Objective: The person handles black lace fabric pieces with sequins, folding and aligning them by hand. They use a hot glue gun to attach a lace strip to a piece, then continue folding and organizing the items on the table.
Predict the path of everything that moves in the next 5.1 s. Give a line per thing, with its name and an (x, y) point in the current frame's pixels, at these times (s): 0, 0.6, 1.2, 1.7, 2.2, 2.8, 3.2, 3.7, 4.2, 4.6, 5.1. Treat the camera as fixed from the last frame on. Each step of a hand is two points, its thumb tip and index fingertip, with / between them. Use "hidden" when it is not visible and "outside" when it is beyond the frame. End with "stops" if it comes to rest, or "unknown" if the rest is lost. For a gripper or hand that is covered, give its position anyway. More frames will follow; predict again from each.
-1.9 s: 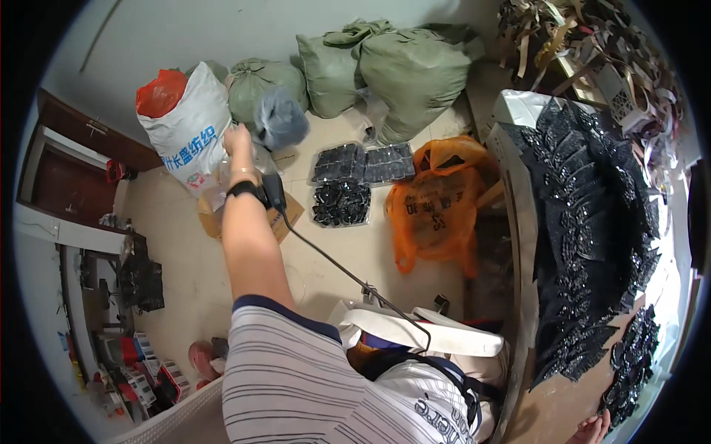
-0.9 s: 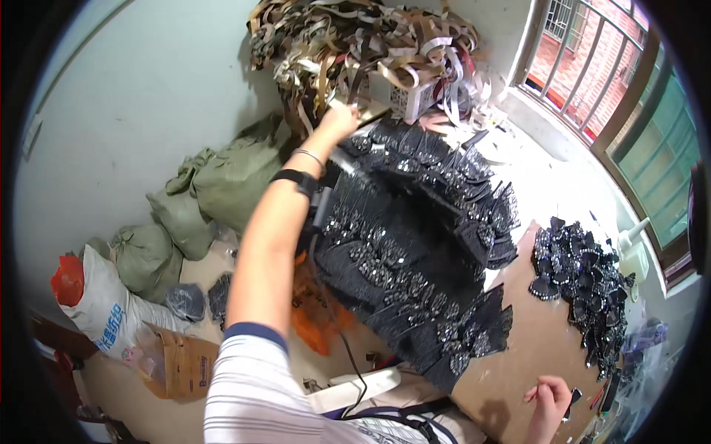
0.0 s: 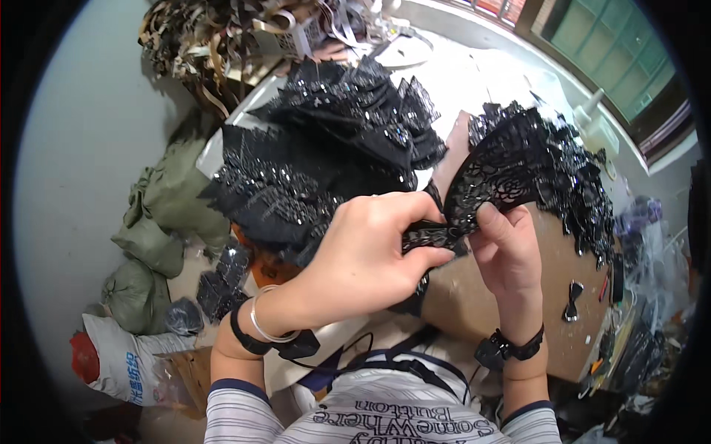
black sequined lace bow: (461, 228) (517, 303) (462, 313) (505, 222) (447, 152) (473, 169) (473, 169) (473, 169) hidden hidden hidden
black sequined lace bow: hidden hidden hidden hidden (354, 72) (541, 270) (523, 276) (503, 283) (443, 144) (449, 146) (463, 151)
black sequined lace bow: hidden hidden hidden hidden hidden hidden hidden hidden (351, 103) (433, 123) (520, 273)
left hand: (435, 250)/(426, 227) (510, 322)/(519, 276) (462, 272)/(475, 262) (383, 124)/(380, 112) (366, 98)/(342, 71) (520, 266)/(547, 215) (486, 291)/(501, 259) (467, 258)/(481, 259) (360, 118)/(333, 100) (405, 165)/(415, 115) (495, 283)/(534, 230)
right hand: (489, 209)/(469, 189) (510, 279)/(488, 264) (491, 334)/(487, 303) (533, 187)/(514, 184) (463, 122)/(480, 112) (540, 238)/(515, 228) (563, 265)/(551, 244) (545, 271)/(528, 259) (468, 122)/(472, 118) (471, 133)/(440, 138) (515, 233)/(493, 222)

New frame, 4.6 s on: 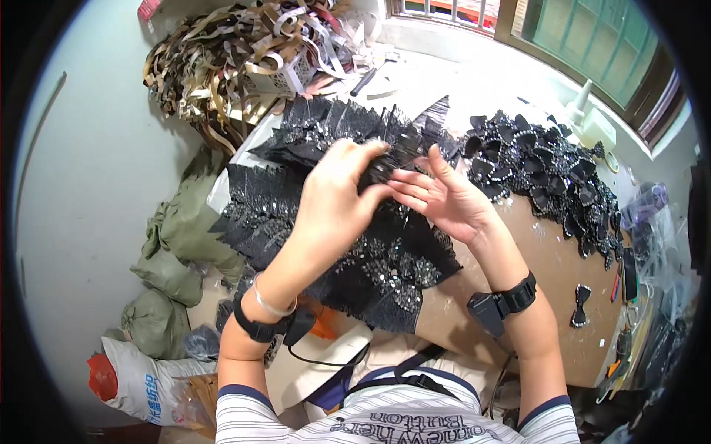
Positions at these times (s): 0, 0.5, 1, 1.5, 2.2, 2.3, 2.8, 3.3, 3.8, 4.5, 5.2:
black sequined lace bow: (402, 150) (498, 276) (481, 297) (491, 234) (439, 159) (439, 159) (439, 159) (439, 159) (439, 159) (439, 159) hidden
black sequined lace bow: hidden hidden hidden hidden (368, 139) (414, 161) (494, 283) (475, 271) (477, 246) (474, 277) (451, 150)
left hand: (381, 192)/(381, 145) (468, 297)/(501, 241) (444, 291)/(459, 281) (455, 254)/(463, 234) (360, 167)/(342, 139) (393, 200)/(379, 162) (482, 311)/(491, 249) (435, 262)/(445, 251) (433, 226)/(460, 221) (430, 261)/(443, 261) (400, 126)/(391, 126)
right hand: (441, 153)/(416, 162) (496, 245)/(470, 237) (526, 300)/(511, 291) (538, 203)/(526, 188) (424, 161)/(414, 161) (441, 158)/(419, 170) (513, 224)/(487, 224) (526, 243)/(498, 234) (515, 245)/(490, 228) (488, 269)/(480, 251) (476, 120)/(469, 127)

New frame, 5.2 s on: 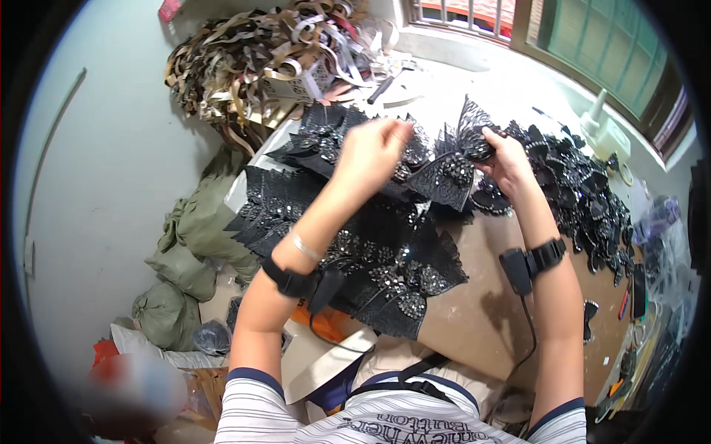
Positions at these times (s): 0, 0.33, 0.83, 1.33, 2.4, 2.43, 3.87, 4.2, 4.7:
black sequined lace bow: (458, 161) (446, 168) (442, 175) (433, 190) hidden hidden hidden hidden hidden
black sequined lace bow: hidden (357, 158) (427, 208) (490, 299) (458, 166) (452, 161) (445, 169) stops
black sequined lace bow: hidden hidden hidden hidden hidden hidden (470, 271) (451, 282) (482, 310)
left hand: (407, 137)/(399, 137) (373, 180)/(352, 160) (412, 246)/(406, 202) (473, 331)/(490, 261) (342, 137)/(333, 132) (330, 132)/(319, 131) (438, 297)/(442, 263) (415, 263)/(429, 263) (445, 329)/(449, 303)
right hand: (484, 131)/(478, 138) (470, 151)/(480, 130) (449, 176)/(426, 183) (514, 258)/(491, 255) (488, 122)/(477, 129) (479, 118)/(470, 125) (521, 252)/(508, 241) (479, 286)/(469, 277) (491, 320)/(498, 289)

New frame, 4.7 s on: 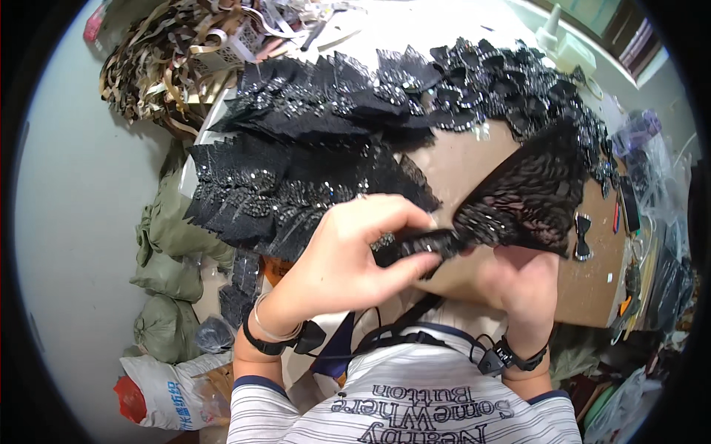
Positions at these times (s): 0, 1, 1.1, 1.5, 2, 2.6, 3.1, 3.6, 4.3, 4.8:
black sequined lace bow: (467, 233) (451, 294) (451, 293) (441, 279) (370, 79) (393, 90) stops
black sequined lace bow: hidden hidden hidden hidden hidden (237, 67) (397, 184) (414, 189) (391, 231) (398, 195)
left hand: (428, 264)/(425, 231) (456, 302)/(457, 272) (457, 302)/(457, 270) (431, 286)/(431, 258) (243, 87)/(239, 83) (250, 98)/(226, 85) (389, 218)/(365, 101) (395, 261)/(376, 172) (386, 236)/(380, 201) (399, 220)/(371, 173)
right hand: (481, 243)/(481, 206) (474, 270)/(435, 265) (472, 269)/(434, 264) (472, 245)/(449, 238) (369, 64)/(382, 65) (347, 72)/(349, 58) (409, 138)/(361, 146) (432, 179)/(413, 163) (402, 235)/(396, 246) (411, 215)/(400, 197)

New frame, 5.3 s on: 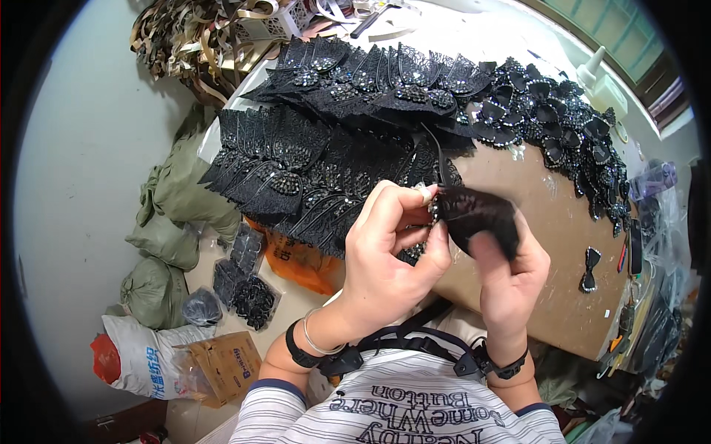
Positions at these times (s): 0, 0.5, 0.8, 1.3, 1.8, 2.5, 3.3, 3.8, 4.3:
black sequined lace bow: (458, 213) (471, 217) (465, 212) (473, 207) (489, 211) (492, 214) (452, 221) (391, 87) (430, 64)
left hand: (443, 228)/(431, 197) (442, 227)/(444, 195) (440, 223)/(442, 188) (447, 223)/(436, 189) (459, 216)/(467, 203) (470, 222)/(473, 212) (151, 145)/(161, 132) (393, 91)/(371, 96) (273, 60)/(263, 47)
right hand: (473, 229)/(468, 205) (501, 218)/(490, 206) (505, 209)/(490, 196) (502, 207)/(485, 193) (492, 222)/(480, 209) (494, 229)/(490, 216) (497, 210)/(490, 212) (441, 94)/(440, 103) (439, 27)/(433, 26)

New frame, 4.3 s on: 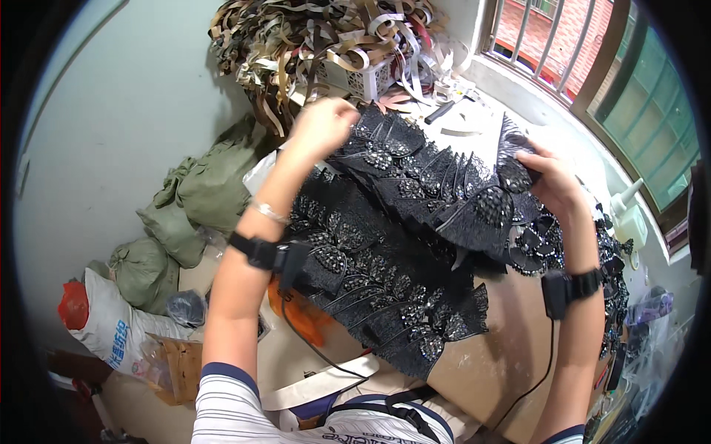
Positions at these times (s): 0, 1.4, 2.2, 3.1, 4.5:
black sequined lace bow: (500, 194) (530, 274) hidden hidden hidden
black sequined lace bow: hidden (515, 383) (523, 393) (532, 411) (525, 395)
dark green hot glue gun: (590, 430) (590, 430) (590, 430) (590, 430) (539, 438)
left hand: (357, 129)/(349, 108) (461, 367)/(490, 366) (524, 404)/(527, 383) (533, 415)/(527, 404) (526, 400)/(533, 379)
right hand: (518, 157)/(511, 151) (553, 381)/(536, 366) (522, 382)/(521, 375) outside outside/(536, 437)

